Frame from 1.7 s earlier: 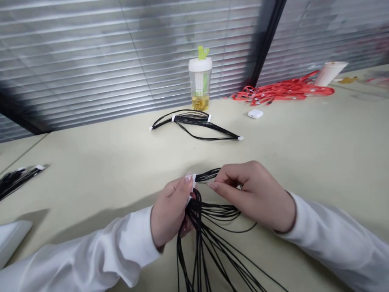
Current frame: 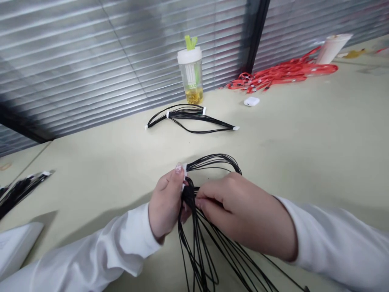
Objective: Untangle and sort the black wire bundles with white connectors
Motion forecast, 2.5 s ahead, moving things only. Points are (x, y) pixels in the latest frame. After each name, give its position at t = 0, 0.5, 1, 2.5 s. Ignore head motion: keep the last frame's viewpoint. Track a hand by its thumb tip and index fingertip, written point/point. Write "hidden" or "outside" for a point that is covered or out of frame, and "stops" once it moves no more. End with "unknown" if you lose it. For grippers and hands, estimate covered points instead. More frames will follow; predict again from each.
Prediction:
black wire bundle with white connectors: (192, 199) (186, 186) (186, 184) (197, 205)
right hand: (202, 200)/(206, 215) (233, 187)/(240, 196) unknown

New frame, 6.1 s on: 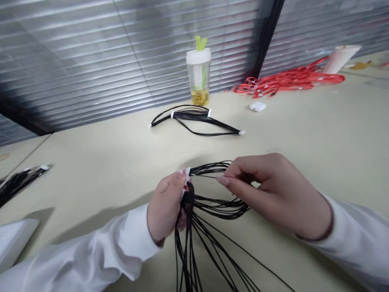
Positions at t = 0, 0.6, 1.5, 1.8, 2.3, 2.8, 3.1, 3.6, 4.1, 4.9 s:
black wire bundle with white connectors: (193, 203) (195, 205) (194, 194) (193, 193) (197, 198) (201, 200) (201, 200) (204, 199) (182, 191) (195, 206)
left hand: (185, 169)/(186, 195) (189, 170)/(189, 195) (185, 161)/(187, 184) (182, 162)/(186, 185) (188, 165)/(190, 193) (191, 169)/(194, 195) (193, 170)/(193, 195) (190, 166)/(194, 190) (179, 163)/(183, 182) (191, 170)/(189, 196)
right hand: (225, 180)/(231, 192) (222, 185)/(232, 199) (242, 181)/(251, 194) (217, 209)/(217, 218) (211, 209)/(210, 216) (210, 206)/(211, 220) (211, 206)/(213, 220) (239, 195)/(248, 207) (255, 160)/(256, 82) (218, 189)/(231, 206)

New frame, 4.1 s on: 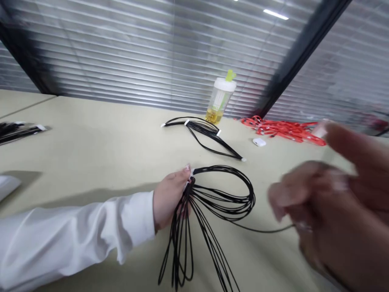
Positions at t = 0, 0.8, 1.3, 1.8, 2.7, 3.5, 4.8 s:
black wire bundle with white connectors: (197, 193) (201, 211) (201, 213) (204, 213) (198, 189) hidden (196, 178)
left hand: (191, 167)/(193, 186) (205, 177)/(193, 201) (202, 179)/(192, 202) (204, 181)/(198, 202) (191, 164)/(188, 185) unknown
right hand: (276, 183)/(294, 130) (224, 201)/(231, 219) (224, 202)/(227, 216) (219, 194)/(216, 202) (200, 208)/(198, 216) unknown

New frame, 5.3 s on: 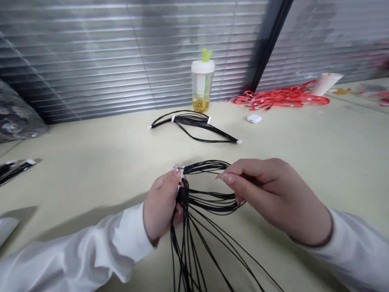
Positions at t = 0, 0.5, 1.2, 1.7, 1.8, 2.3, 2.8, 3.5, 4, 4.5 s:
black wire bundle with white connectors: (188, 200) (188, 201) (192, 200) (199, 210) (199, 209) (197, 180) (199, 170) (198, 177) (198, 176) (225, 182)
left hand: (184, 166)/(182, 190) (186, 167)/(180, 191) (186, 168)/(184, 195) (197, 176)/(192, 197) (196, 174)/(191, 196) (188, 154)/(191, 173) (195, 149)/(195, 170) (195, 155)/(195, 172) (197, 156)/(198, 170) (205, 156)/(201, 180)
right hand: (226, 177)/(225, 189) (228, 185)/(234, 199) (223, 187)/(226, 198) (209, 191)/(206, 194) (209, 188)/(206, 190) (236, 208)/(264, 225) (220, 191)/(226, 205) unknown

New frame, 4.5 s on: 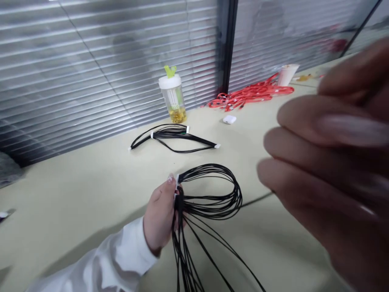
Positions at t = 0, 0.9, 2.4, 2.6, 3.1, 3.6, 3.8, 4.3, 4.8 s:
black wire bundle with white connectors: (185, 204) (193, 210) (172, 193) (175, 192) (172, 190) (173, 193) (173, 194) (177, 197) (178, 200)
left hand: (177, 174)/(180, 197) (183, 183)/(183, 206) (171, 172)/(175, 190) (170, 175)/(173, 187) (168, 174)/(168, 193) (172, 173)/(172, 191) (171, 174)/(171, 191) (166, 171)/(173, 196) (168, 171)/(170, 194)
right hand: (319, 118)/(324, 160) (204, 184)/(209, 193) (216, 164)/(206, 149) (227, 178)/(239, 193) (189, 221)/(195, 235) (205, 214)/(203, 236) (209, 232)/(189, 247) (174, 225)/(187, 242) (181, 228)/(187, 232)

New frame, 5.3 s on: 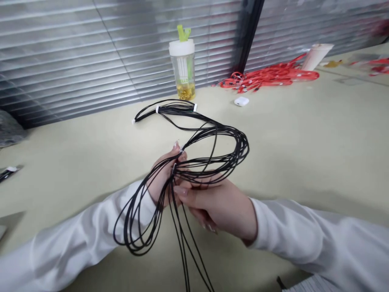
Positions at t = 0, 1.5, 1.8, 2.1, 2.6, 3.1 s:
black wire bundle with white connectors: (180, 172) (182, 184) (184, 190) (185, 193) stops
left hand: (179, 146)/(181, 162) (181, 148)/(176, 171) unknown
right hand: (175, 190)/(187, 204) (224, 151)/(234, 168) (219, 168)/(225, 181) (215, 170)/(221, 183) (215, 170)/(221, 182) (217, 175)/(227, 189)

